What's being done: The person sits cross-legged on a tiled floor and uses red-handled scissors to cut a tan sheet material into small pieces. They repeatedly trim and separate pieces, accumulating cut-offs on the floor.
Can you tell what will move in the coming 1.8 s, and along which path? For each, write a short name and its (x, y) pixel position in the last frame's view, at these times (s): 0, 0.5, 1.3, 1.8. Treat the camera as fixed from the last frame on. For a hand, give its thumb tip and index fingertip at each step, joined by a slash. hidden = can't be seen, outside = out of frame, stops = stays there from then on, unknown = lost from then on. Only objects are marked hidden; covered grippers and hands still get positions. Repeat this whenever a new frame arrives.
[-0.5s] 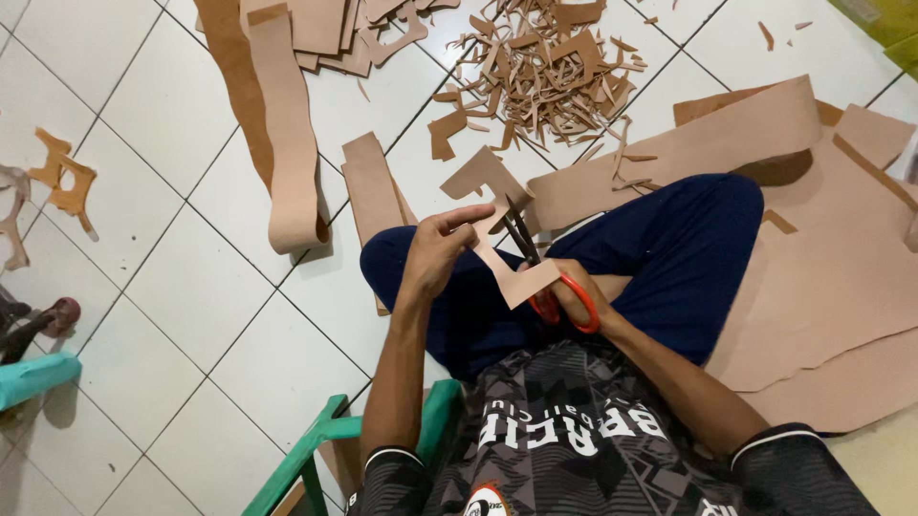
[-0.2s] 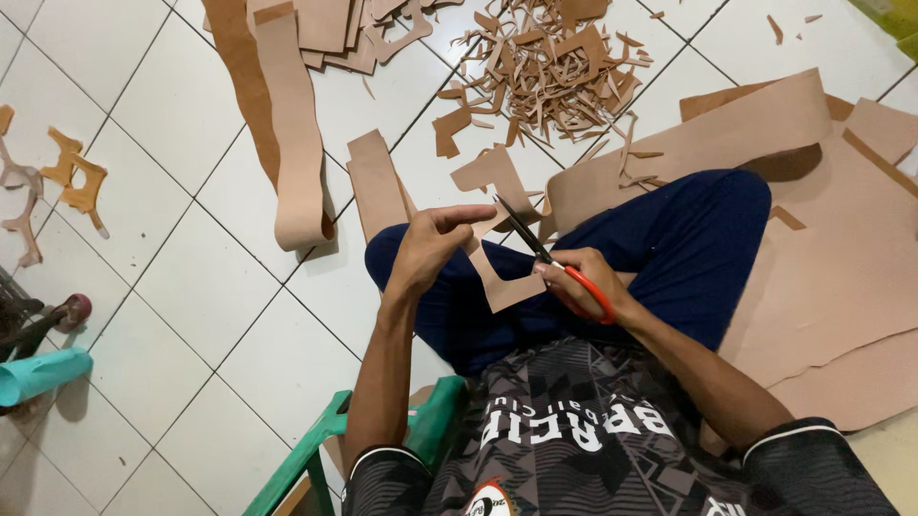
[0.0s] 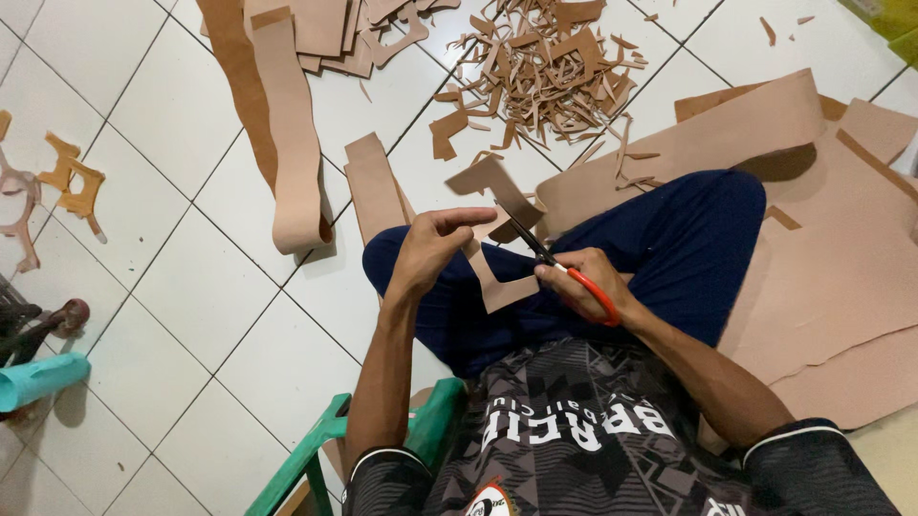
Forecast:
red-handled scissors: (555, 265) (623, 218) (576, 241) (580, 244)
tan rectangular piece with hole: (486, 272) (536, 244) (483, 185) (488, 192)
left hand: (470, 233)/(491, 213) (567, 237)/(561, 219) (536, 178)/(514, 134) (536, 185)/(519, 146)
right hand: (540, 269)/(553, 289) (583, 224)/(592, 212) (561, 246)/(552, 239) (563, 248)/(564, 262)

